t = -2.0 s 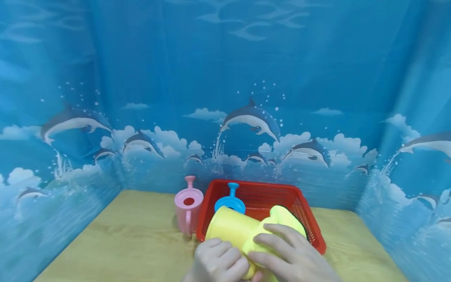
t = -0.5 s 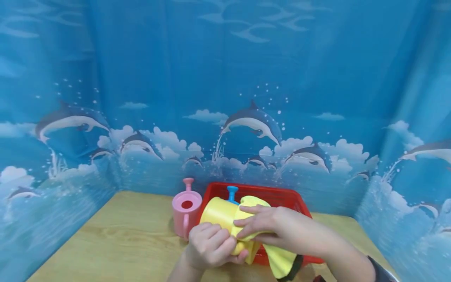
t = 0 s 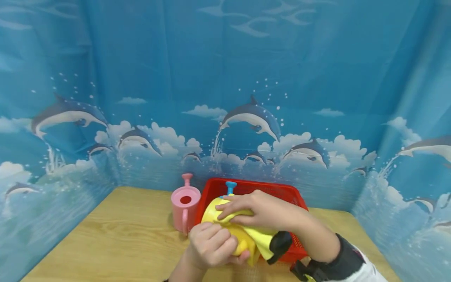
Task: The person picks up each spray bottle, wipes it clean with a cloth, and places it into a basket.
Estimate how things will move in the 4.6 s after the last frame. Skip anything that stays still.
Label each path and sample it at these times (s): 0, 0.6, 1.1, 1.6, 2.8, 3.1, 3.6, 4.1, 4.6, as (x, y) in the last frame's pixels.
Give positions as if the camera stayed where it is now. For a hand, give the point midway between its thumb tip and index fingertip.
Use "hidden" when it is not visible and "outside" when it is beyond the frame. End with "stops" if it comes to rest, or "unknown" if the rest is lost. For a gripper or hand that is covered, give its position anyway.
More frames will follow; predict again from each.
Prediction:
yellow watering can: (234, 230) (242, 243) (231, 229) (237, 237) (236, 233) (240, 237) (236, 233) (234, 230) (240, 235)
yellow cloth with black trim: (257, 233) (257, 232) (281, 245) (254, 223) (283, 239) (268, 224) (274, 229) (293, 246) (277, 228)
left hand: (238, 250) (237, 259) (231, 251) (236, 255) (232, 255) (234, 259) (223, 248) (218, 246) (228, 254)
right hand: (224, 222) (219, 221) (252, 235) (220, 211) (252, 216) (232, 205) (240, 207) (261, 214) (240, 204)

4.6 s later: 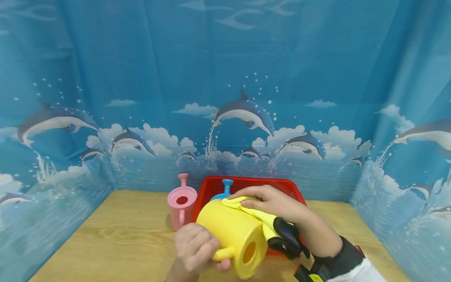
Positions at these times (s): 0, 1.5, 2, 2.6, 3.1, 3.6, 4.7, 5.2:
yellow watering can: (233, 235) (227, 233) (227, 235) (219, 233) (226, 236) (217, 235) (230, 227) (244, 218)
yellow cloth with black trim: (271, 225) (276, 237) (271, 232) (283, 254) (283, 253) (280, 250) (319, 222) (337, 228)
left hand: (221, 255) (212, 248) (214, 253) (203, 247) (205, 250) (194, 242) (204, 206) (217, 200)
right hand: (234, 202) (243, 205) (234, 205) (246, 232) (246, 227) (251, 231) (329, 190) (357, 201)

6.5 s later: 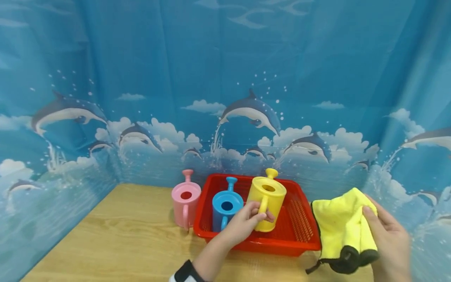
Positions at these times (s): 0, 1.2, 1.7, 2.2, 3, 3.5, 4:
yellow watering can: (266, 201) (259, 212) (259, 212) stops
left hand: (266, 212) (261, 235) (261, 236) (258, 233) (193, 192) (181, 199) (185, 213)

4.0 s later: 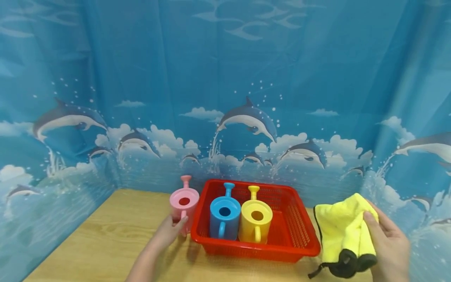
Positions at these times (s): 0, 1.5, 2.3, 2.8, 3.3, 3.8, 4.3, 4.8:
yellow cloth with black trim: (345, 233) (342, 233) (341, 234) (341, 234) (340, 234) (336, 233) (320, 232) (293, 231)
pink watering can: (184, 208) (181, 209) (174, 206) (175, 199) (188, 200) (207, 211) (234, 222) (250, 228)
left hand: (183, 219) (176, 213) (164, 202) (161, 198) (166, 200) (181, 207) (207, 210) (227, 215)
right hand: (364, 207) (361, 207) (360, 208) (360, 208) (358, 208) (354, 206) (336, 209) unknown

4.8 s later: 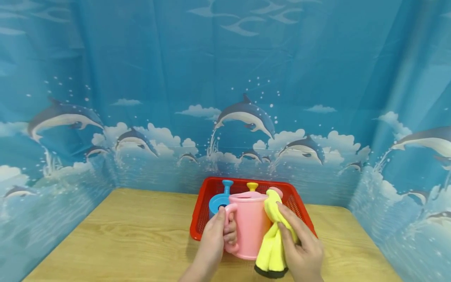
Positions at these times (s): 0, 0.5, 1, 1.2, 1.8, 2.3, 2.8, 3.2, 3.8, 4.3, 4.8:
yellow cloth with black trim: (292, 227) (262, 225) (262, 227) (261, 228) (256, 236) (257, 240) (254, 229) (251, 222) (256, 239) (259, 236) (256, 224)
pink watering can: (248, 225) (239, 223) (237, 224) (236, 220) (235, 216) (234, 214) (235, 220) (232, 217) (229, 211) (239, 220) (235, 220)
left hand: (226, 213) (229, 217) (229, 221) (227, 221) (218, 214) (213, 214) (224, 220) (220, 215) (207, 209) (218, 215) (218, 215)

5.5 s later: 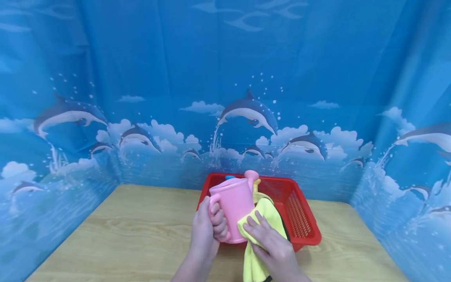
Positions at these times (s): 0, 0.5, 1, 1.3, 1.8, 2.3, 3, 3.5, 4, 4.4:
yellow cloth with black trim: (261, 233) (266, 236) (274, 224) (267, 237) (268, 248) (273, 228) (267, 237) (275, 246) (283, 214) (283, 213)
pink watering can: (234, 209) (244, 215) (249, 221) (242, 213) (241, 211) (248, 216) (236, 207) (246, 214) (251, 218) (249, 217)
left hand: (211, 205) (217, 209) (224, 213) (214, 209) (208, 209) (219, 211) (203, 209) (208, 211) stops
right hand: (249, 235) (259, 233) (268, 205) (264, 216) (268, 235) (272, 202) (265, 210) (273, 216) (277, 190) (278, 188)

